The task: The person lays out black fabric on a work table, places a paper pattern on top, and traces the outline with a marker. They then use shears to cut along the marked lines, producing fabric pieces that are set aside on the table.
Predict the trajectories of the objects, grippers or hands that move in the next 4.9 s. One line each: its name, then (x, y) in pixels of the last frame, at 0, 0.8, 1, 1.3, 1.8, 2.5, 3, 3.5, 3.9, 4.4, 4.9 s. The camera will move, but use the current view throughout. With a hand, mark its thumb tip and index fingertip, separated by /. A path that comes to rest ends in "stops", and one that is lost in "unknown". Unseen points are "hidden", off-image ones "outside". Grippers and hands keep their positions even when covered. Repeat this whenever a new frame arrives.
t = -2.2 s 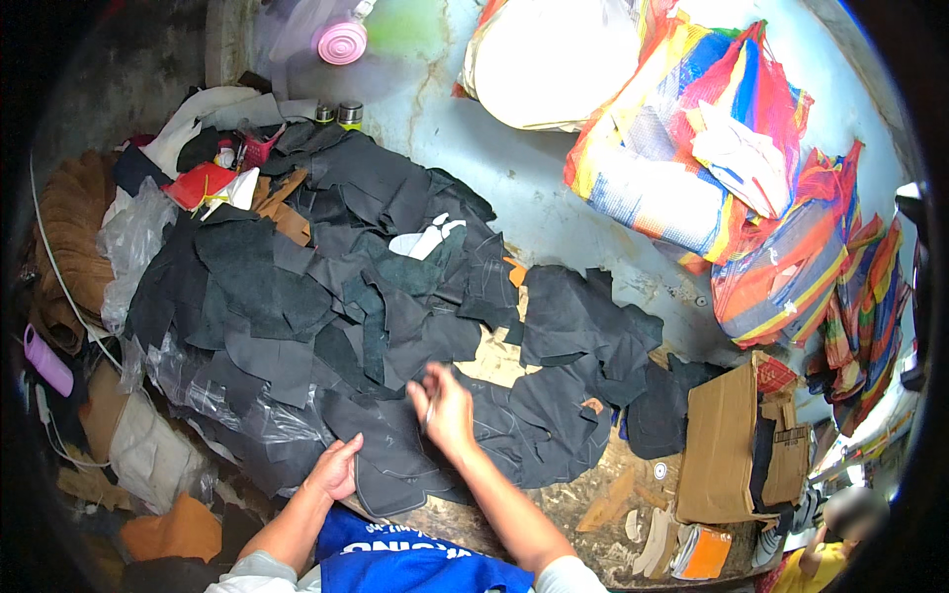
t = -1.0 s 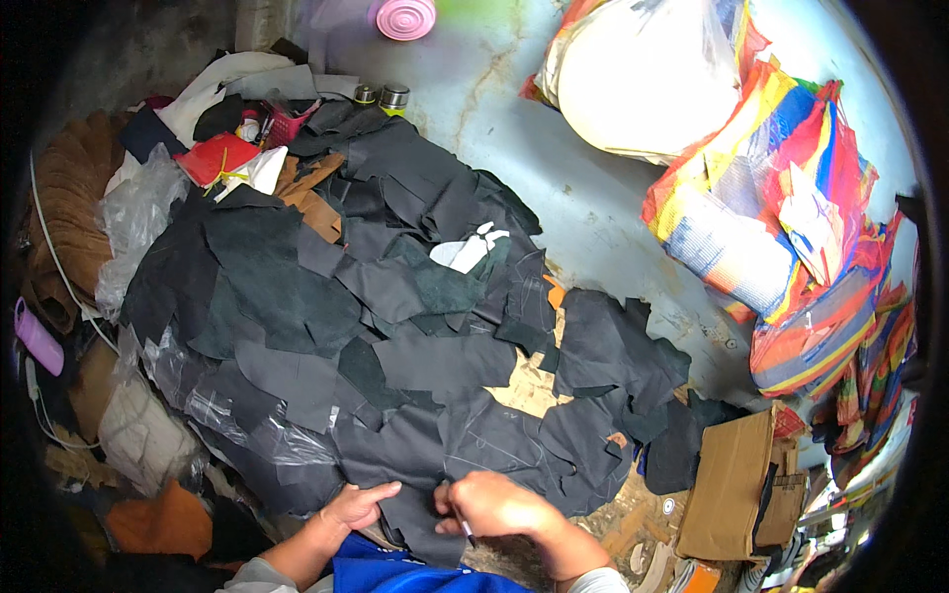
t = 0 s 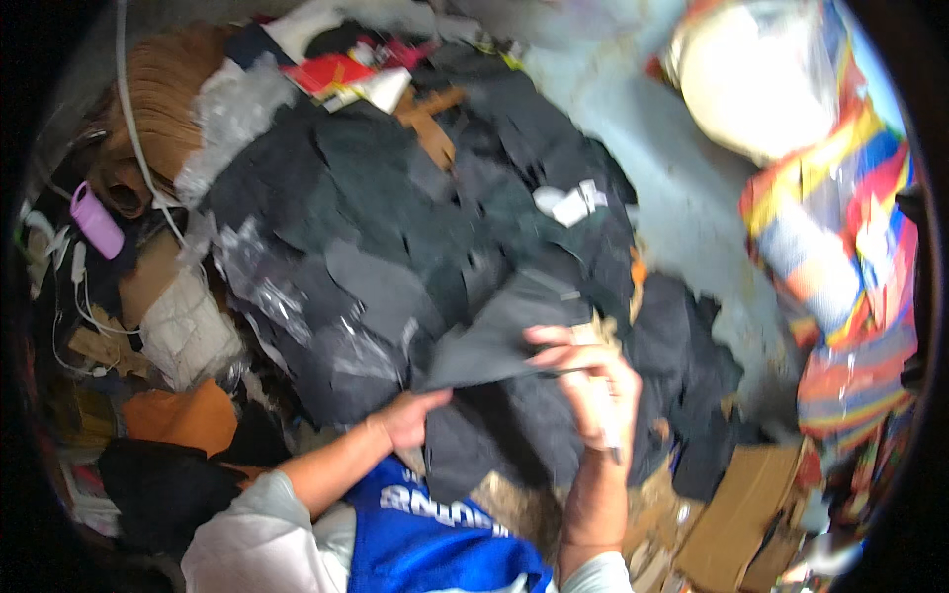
marking pen: (612, 437) (508, 481) (507, 482) (543, 478) (535, 478) (524, 480) (524, 479) (597, 438) (669, 470) (565, 483) (529, 440)
bunch of black leather pieces: (474, 437) (456, 423) (458, 419) (450, 412) (389, 358) (271, 138) (271, 138) (271, 138) (271, 138) (271, 138) hidden
long black leather piece: hidden hidden hidden hidden hidden (500, 213) (568, 161) (588, 350) (595, 431) (503, 463) (424, 127)
left hand: (447, 389)/(470, 399) (462, 415)/(455, 408) (467, 408)/(459, 395) (440, 401)/(440, 392) (361, 355)/(370, 334) (459, 178)/(458, 143) (556, 144)/(555, 143) (549, 282)/(634, 262) (497, 252)/(570, 235) (487, 405)/(489, 405) (424, 106)/(403, 78)
right hand: (563, 370)/(562, 362) (486, 481)/(483, 481) (486, 481)/(486, 480) (521, 463)/(529, 457) (517, 456)/(526, 457) (502, 461)/(512, 460) (507, 453)/(514, 450) (586, 451)/(580, 373) (639, 445)/(652, 432) (538, 460)/(547, 452) (492, 442)/(525, 416)

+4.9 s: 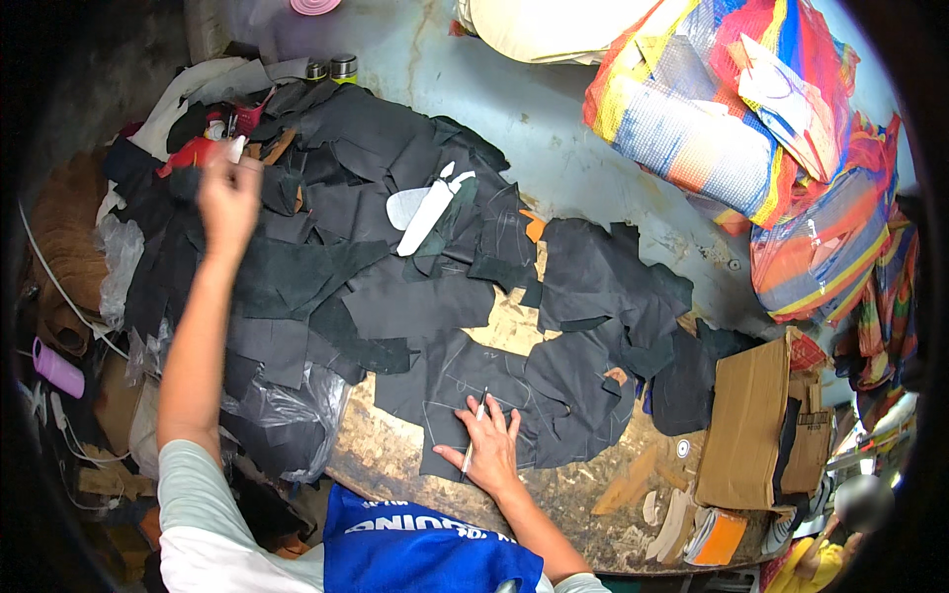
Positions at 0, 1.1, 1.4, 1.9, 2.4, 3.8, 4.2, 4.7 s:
marking pen: (474, 434) (480, 414) (523, 388) (629, 379) (576, 456) (622, 478) (648, 465) (648, 458)
long black leather piece: (237, 193) (244, 218) (244, 218) (244, 218) (244, 218) hidden hidden hidden
wide black leather piece: (356, 208) (358, 154) (464, 284) (507, 382) (487, 454) (525, 446) (530, 458) (514, 443)
left hand: (251, 166)/(228, 149) (311, 118)/(307, 92) (354, 251)/(363, 215) (392, 301)/(388, 255) (410, 395)/(432, 400) (424, 381)/(433, 349) (365, 346)/(382, 303) (346, 329)/(364, 288)
right hand: (438, 448)/(462, 413) (442, 424)/(468, 389) (451, 400)/(508, 352) (566, 353)/(561, 324) (549, 453)/(569, 433) (611, 446)/(610, 433) (631, 420)/(622, 400) (626, 406)/(618, 387)

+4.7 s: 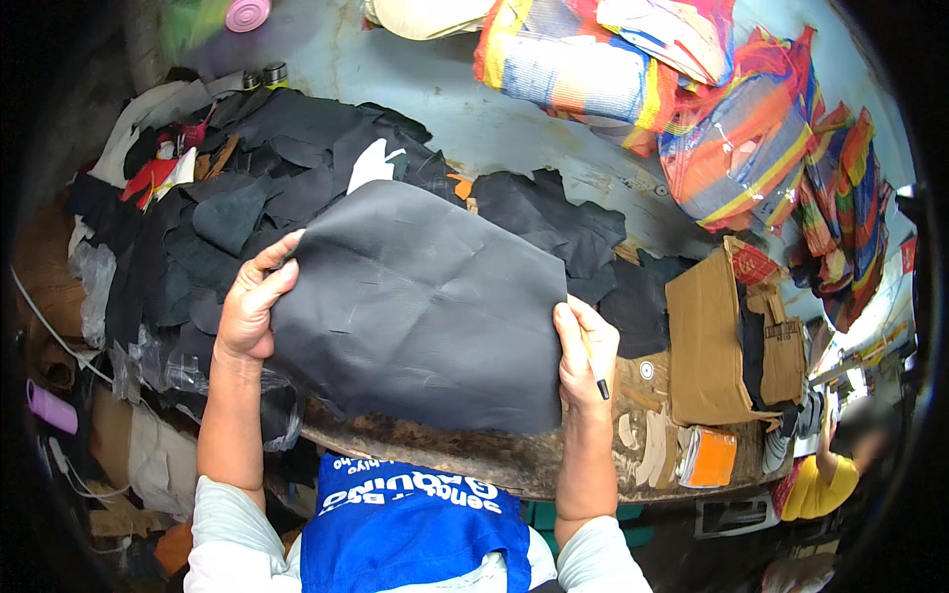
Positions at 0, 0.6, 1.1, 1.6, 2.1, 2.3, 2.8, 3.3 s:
marking pen: (592, 359) (513, 391) stops
wide black leather piece: (423, 308) (298, 286) (170, 150) (177, 160) stops
stack of black leather scraps: (311, 136) (311, 136) (311, 136) (308, 132) (330, 131) (309, 140) (295, 140) (295, 140)
left hand: (294, 272)/(306, 237) (313, 254)/(346, 225) (156, 177)/(127, 170) (313, 187)/(289, 162) (292, 122)/(290, 91) (245, 155)/(251, 126) (315, 262)/(305, 200) (318, 211)/(303, 196)
right hand: (555, 310)/(547, 296) (500, 377)/(506, 371) stops

